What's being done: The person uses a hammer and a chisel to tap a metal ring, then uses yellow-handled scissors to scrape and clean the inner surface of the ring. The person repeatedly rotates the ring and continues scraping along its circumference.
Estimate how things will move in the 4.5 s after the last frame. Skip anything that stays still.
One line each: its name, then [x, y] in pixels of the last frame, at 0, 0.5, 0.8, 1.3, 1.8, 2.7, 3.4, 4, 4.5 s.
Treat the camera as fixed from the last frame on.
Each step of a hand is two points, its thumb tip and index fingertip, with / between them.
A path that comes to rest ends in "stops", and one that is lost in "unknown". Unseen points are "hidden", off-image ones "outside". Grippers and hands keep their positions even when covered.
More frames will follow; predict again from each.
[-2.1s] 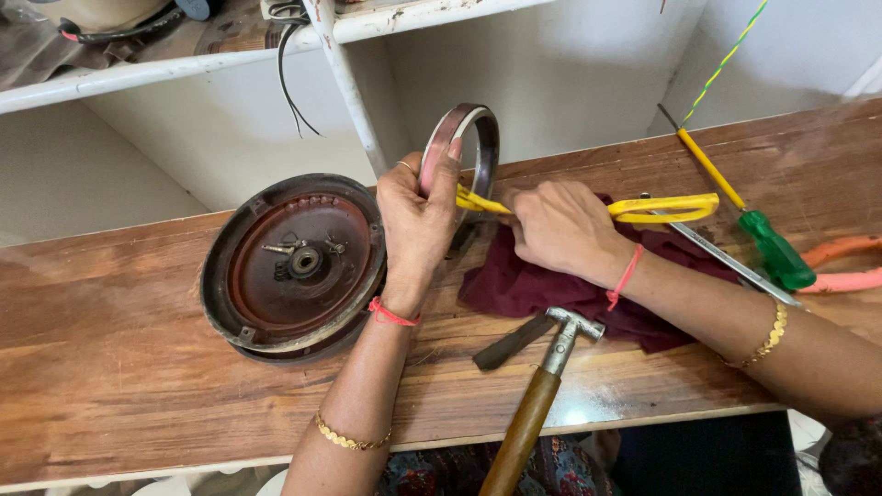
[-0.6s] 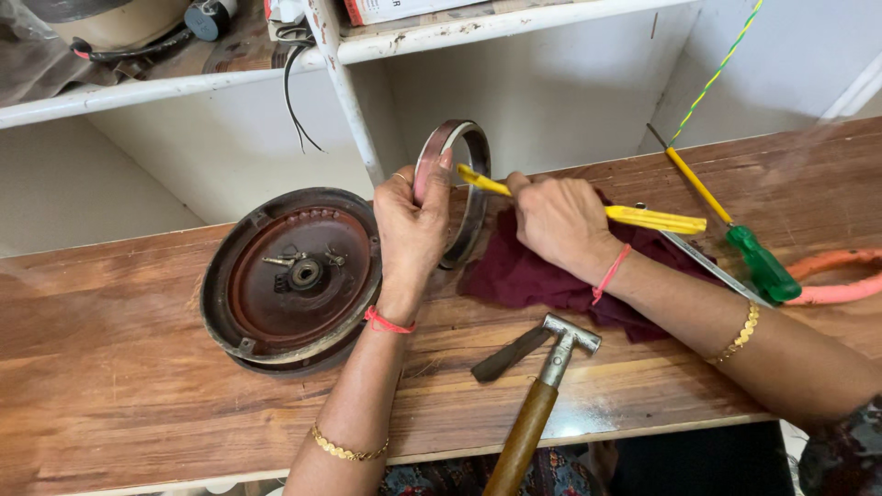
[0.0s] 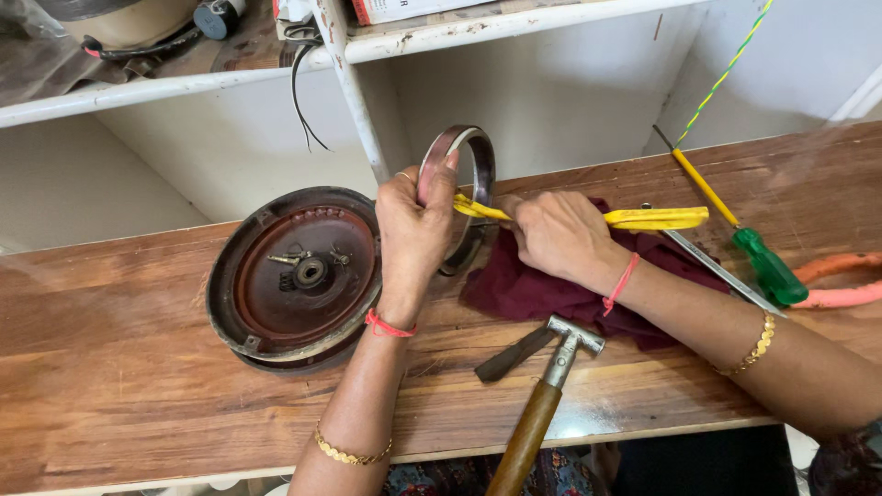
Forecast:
yellow-handled scissors: [582, 215] [596, 190] [582, 201] [576, 218] [580, 220] [579, 221] [644, 204] [736, 143] [576, 203]
maroon cloth: [579, 293] [579, 293] [579, 293] [579, 293] [579, 293] [579, 293] [599, 294] [623, 279] [623, 279]
left hand: [451, 153]/[438, 204] [460, 161]/[445, 208] [456, 159]/[448, 207] [445, 155]/[443, 197] [454, 158]/[447, 199] [447, 156]/[442, 203] [440, 159]/[430, 208] [435, 151]/[419, 208] [443, 153]/[428, 203]
right hand: [525, 226]/[511, 210] [538, 182]/[539, 175] [526, 203]/[518, 192] [523, 226]/[510, 212] [517, 230]/[505, 214] [518, 232]/[514, 219] [557, 261]/[595, 219] [626, 146]/[657, 140] [520, 207]/[522, 202]

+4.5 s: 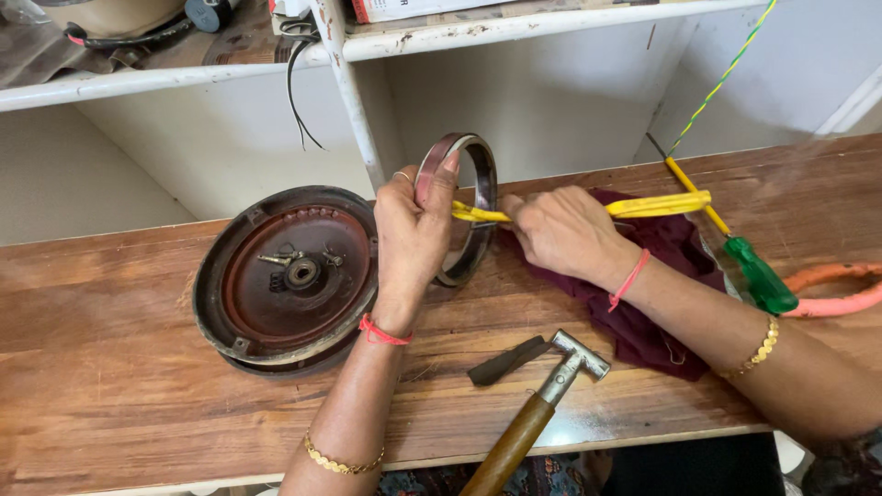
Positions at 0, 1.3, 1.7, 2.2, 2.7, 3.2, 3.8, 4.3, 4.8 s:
yellow-handled scissors: [582, 212] [592, 211] [607, 193] [592, 222] [596, 218] [596, 230] [599, 233] [601, 219] [603, 222]
right hand: [525, 215]/[527, 209] [532, 219]/[532, 213] [541, 209]/[546, 197] [530, 227]/[531, 220] [535, 225]/[530, 214] [533, 233]/[534, 227] [534, 231]/[527, 219] [537, 228]/[536, 216] [536, 237]/[535, 231]

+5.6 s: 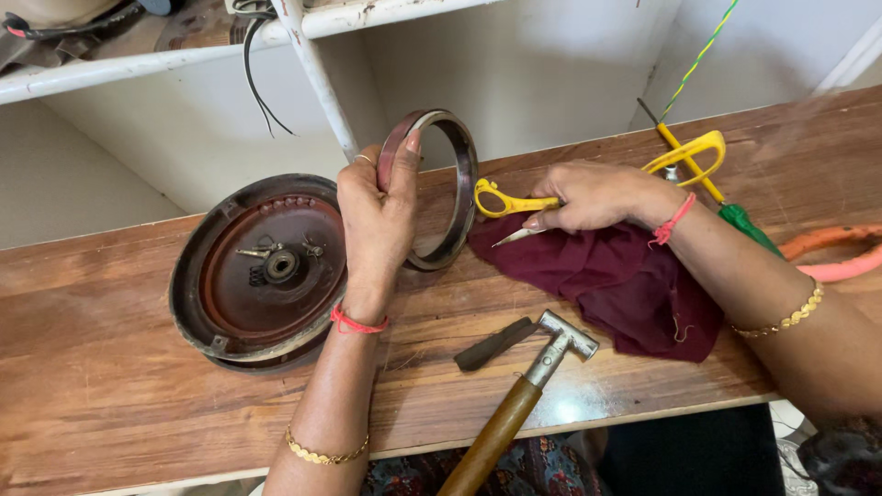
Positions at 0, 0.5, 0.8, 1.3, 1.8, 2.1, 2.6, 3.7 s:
metal ring with maroon rim: [430, 189] [433, 192] [445, 187] [453, 190] [451, 187] [449, 188] [451, 188] [435, 196]
yellow-handled scissors: [606, 193] [631, 186] [643, 197] [629, 210] stops
dark flat abrasive strip: [495, 343] [495, 343] [495, 343] [495, 343] [486, 338] [487, 204] [488, 211] [504, 209]
left hand: [410, 139]/[406, 187] [410, 145]/[417, 166] [402, 141]/[423, 171] [402, 142]/[426, 157] [407, 144]/[428, 166] [408, 145]/[427, 169] [432, 152]/[389, 131] [494, 226]/[504, 181]
right hand: [531, 231]/[557, 225] [549, 211]/[566, 208] [570, 219]/[575, 192] [505, 305]/[507, 281] [518, 348]/[516, 323] [501, 236]/[504, 224] [510, 211]/[497, 203] [515, 192]/[502, 189]

